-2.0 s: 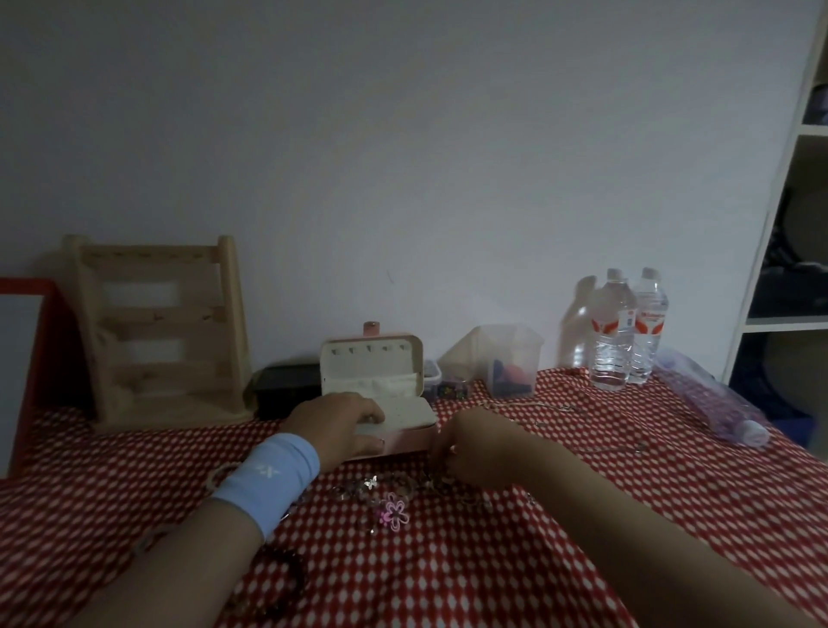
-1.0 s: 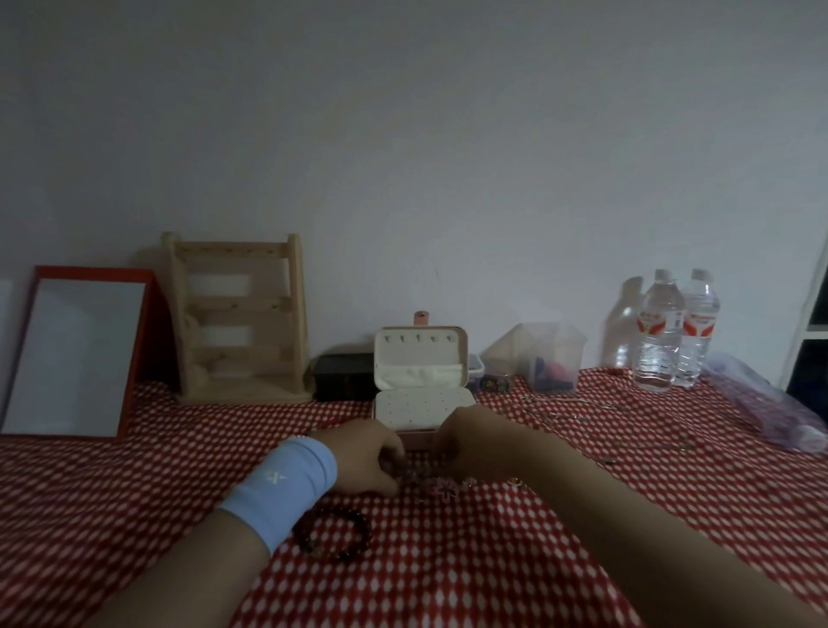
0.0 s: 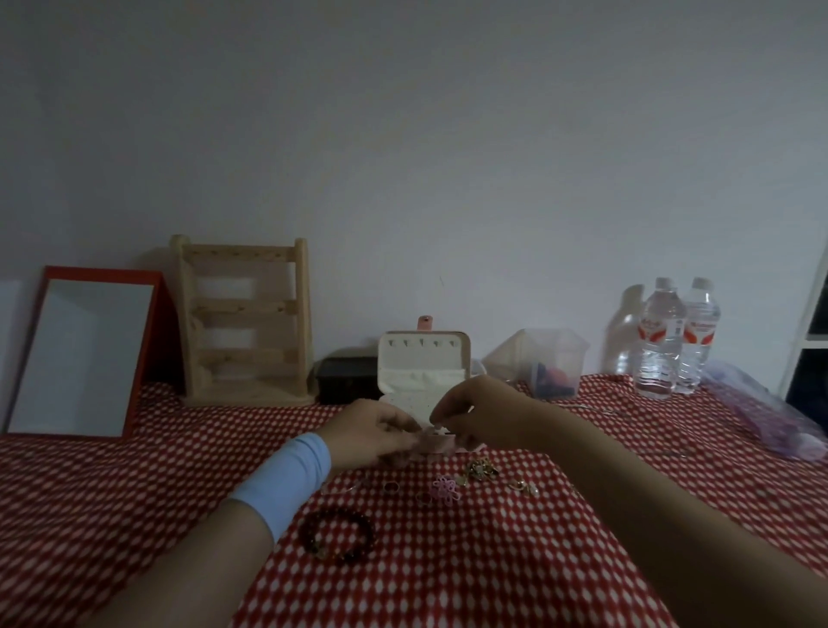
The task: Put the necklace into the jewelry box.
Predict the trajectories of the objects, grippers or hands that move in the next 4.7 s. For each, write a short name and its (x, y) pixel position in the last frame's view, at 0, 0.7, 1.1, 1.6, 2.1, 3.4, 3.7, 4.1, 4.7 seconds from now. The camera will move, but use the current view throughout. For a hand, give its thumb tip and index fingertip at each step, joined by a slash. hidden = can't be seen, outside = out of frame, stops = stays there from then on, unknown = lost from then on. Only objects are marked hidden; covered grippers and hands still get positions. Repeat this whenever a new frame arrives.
pale pink bead bracelet: (433, 440) (428, 428) (404, 497) (445, 534) (445, 534) (445, 534) (445, 534) (445, 545) (435, 387)
left hand: (425, 435)/(424, 433) (417, 430)/(425, 425) (397, 478)/(394, 485) (426, 448)/(427, 449) (421, 426)/(407, 391) (383, 405)/(391, 377) (425, 411)/(436, 414) (451, 533)/(436, 525) (414, 386)/(417, 380)
right hand: (450, 421)/(433, 421) (420, 403)/(407, 394) (415, 469)/(400, 467) (463, 424)/(446, 427) (455, 428)/(440, 393) (444, 390)/(439, 357) (432, 460)/(421, 455) (458, 544)/(441, 530) (456, 378)/(446, 372)

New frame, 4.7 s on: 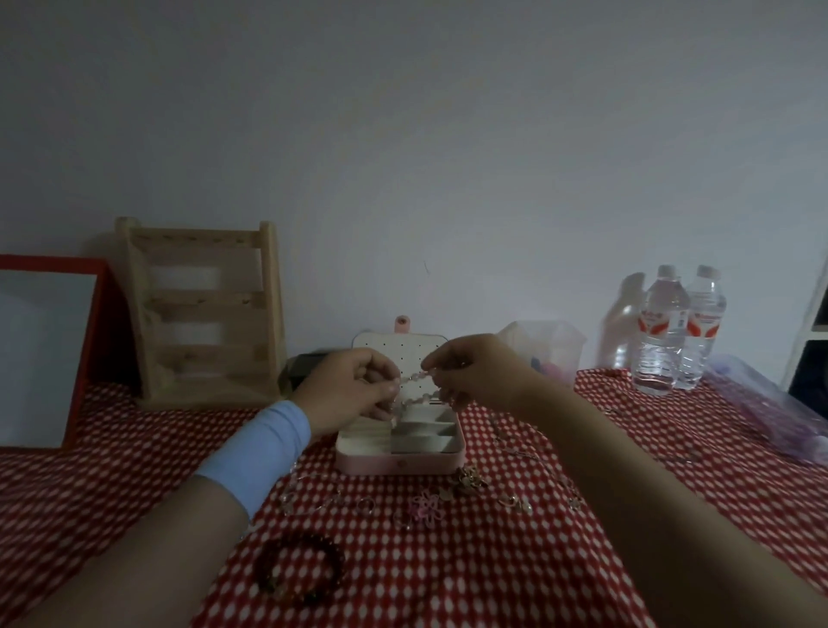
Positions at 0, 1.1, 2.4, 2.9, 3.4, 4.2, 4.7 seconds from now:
pale pink bead bracelet: (418, 388) (415, 416) hidden hidden hidden hidden hidden
dark bead bracelet: (300, 567) (300, 567) (365, 426) (418, 398) (423, 413) stops
left hand: (393, 390)/(396, 383) (402, 410)/(409, 409) (350, 416)/(354, 402) (401, 387)/(405, 378) (403, 407)/(411, 406) (272, 475)/(287, 438) (263, 462)/(257, 465)
right hand: (441, 380)/(429, 373) (433, 411)/(422, 409) (382, 399)/(372, 398) (435, 389)/(431, 385) (439, 407)/(434, 407) (303, 433)/(293, 434) (280, 446)/(282, 443)

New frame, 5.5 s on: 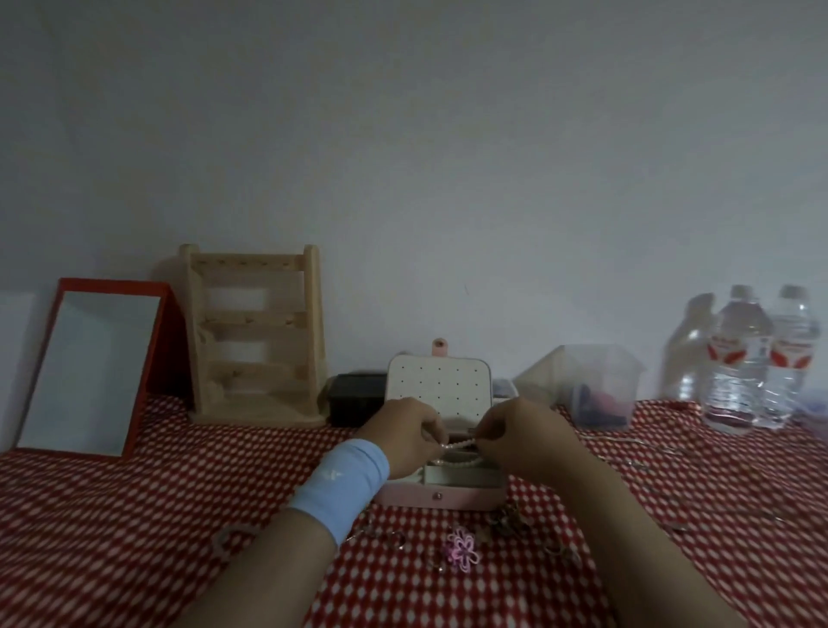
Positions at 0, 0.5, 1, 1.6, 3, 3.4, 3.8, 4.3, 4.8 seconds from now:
thin red bracelet: hidden hidden (333, 446) (343, 416) (458, 455) stops
left hand: (443, 443)/(447, 442) (438, 443)/(445, 447) (324, 462)/(339, 446) (331, 413)/(332, 411) (444, 451)/(447, 454) (445, 451)/(445, 444) (431, 445)/(440, 444) (434, 447)/(444, 443) (438, 452)/(447, 453)
right hand: (478, 440)/(471, 441) (480, 454)/(463, 456) (377, 428)/(367, 429) (352, 410)/(356, 414) (472, 453)/(472, 452) (474, 458)/(473, 456) (475, 456)/(470, 451) (483, 470)/(468, 466) (483, 473)/(468, 461)

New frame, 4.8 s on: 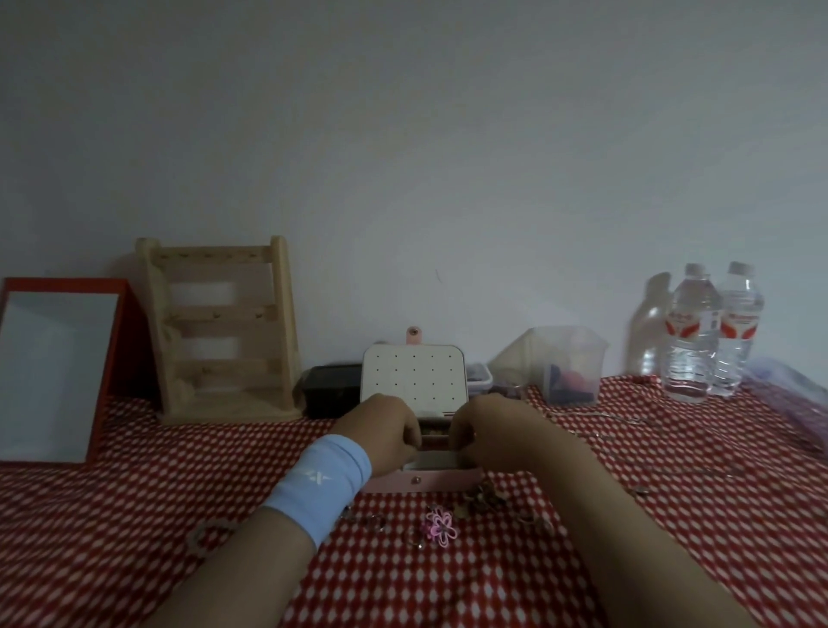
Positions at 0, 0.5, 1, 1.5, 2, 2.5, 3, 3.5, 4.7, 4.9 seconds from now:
thin silver bangle: hidden hidden (336, 515) (337, 471) (443, 442) (434, 455) hidden hidden hidden hidden
pale bracelet with charm: (212, 537) (212, 537) (212, 537) (212, 537) (212, 537) (212, 537) (214, 558) (208, 571) (440, 446) (446, 457)
left hand: (415, 436)/(424, 437) (416, 447)/(422, 453) (321, 524)/(324, 506) (328, 446)/(329, 450) (427, 432)/(427, 431) (423, 455)/(423, 435) (248, 544)/(253, 491) (226, 566)/(233, 550) (425, 442)/(434, 426) (432, 455)/(439, 447)
right hand: (459, 453)/(445, 443) (461, 453)/(448, 446) (346, 496)/(334, 488) (366, 445)/(362, 445) (469, 429)/(463, 422) (451, 451)/(447, 452) (274, 489)/(267, 486) (235, 540)/(238, 532) (461, 437)/(451, 431) (458, 447)/(451, 445)

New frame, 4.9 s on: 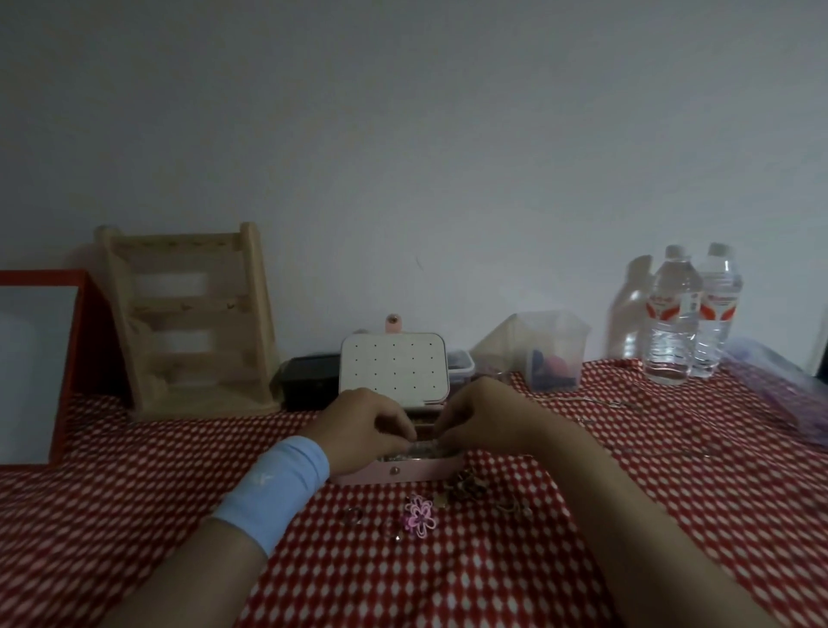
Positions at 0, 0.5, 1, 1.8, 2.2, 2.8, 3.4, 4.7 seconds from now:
pale bracelet with charm: (424, 447) (420, 450) (395, 452) (414, 452) (422, 452) stops
small silver ring: (354, 515) (354, 515) (354, 515) (350, 483) (352, 393) (355, 392) (361, 418) hidden
small ring with stone: (396, 531) (396, 531) (396, 531) hidden hidden hidden hidden (365, 456)
left hand: (411, 445)/(418, 437) (409, 450)/(410, 446) (388, 440)/(396, 440) (349, 490)/(359, 490) (341, 385)/(347, 394) (351, 394)/(351, 390) (354, 419)/(361, 414) (361, 473)/(369, 455)
right hand: (438, 436)/(431, 435) (440, 442)/(428, 442) (410, 449)/(401, 449) (357, 489)/(346, 481) (353, 392)/(354, 396) (353, 392)/(350, 393) (359, 413)/(356, 412) (365, 473)/(359, 456)

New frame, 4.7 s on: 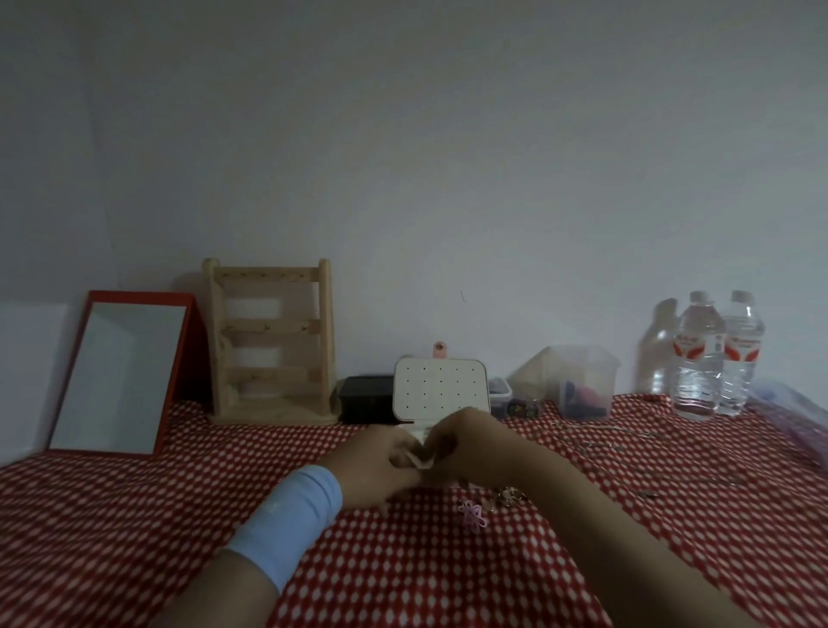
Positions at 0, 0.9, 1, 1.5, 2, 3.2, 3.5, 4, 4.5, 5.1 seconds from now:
small ring with stone: (423, 462) (413, 429) (413, 432) (410, 441) hidden hidden hidden hidden hidden hidden
left hand: (425, 473)/(429, 460) (411, 436)/(414, 428) (412, 439)/(418, 430) (405, 438)/(415, 437) (421, 385)/(427, 372) (422, 370)/(419, 333) (429, 380)/(439, 383) (427, 450)/(438, 429) (440, 457)/(439, 425) (458, 466)/(446, 420)
right hand: (426, 474)/(419, 461) (415, 427)/(413, 427) (413, 427)/(410, 426) (411, 434)/(408, 432) (454, 379)/(443, 376) (449, 344)/(438, 351) (456, 370)/(453, 376) (480, 430)/(455, 440) (471, 440)/(453, 432) (462, 492)/(467, 478)

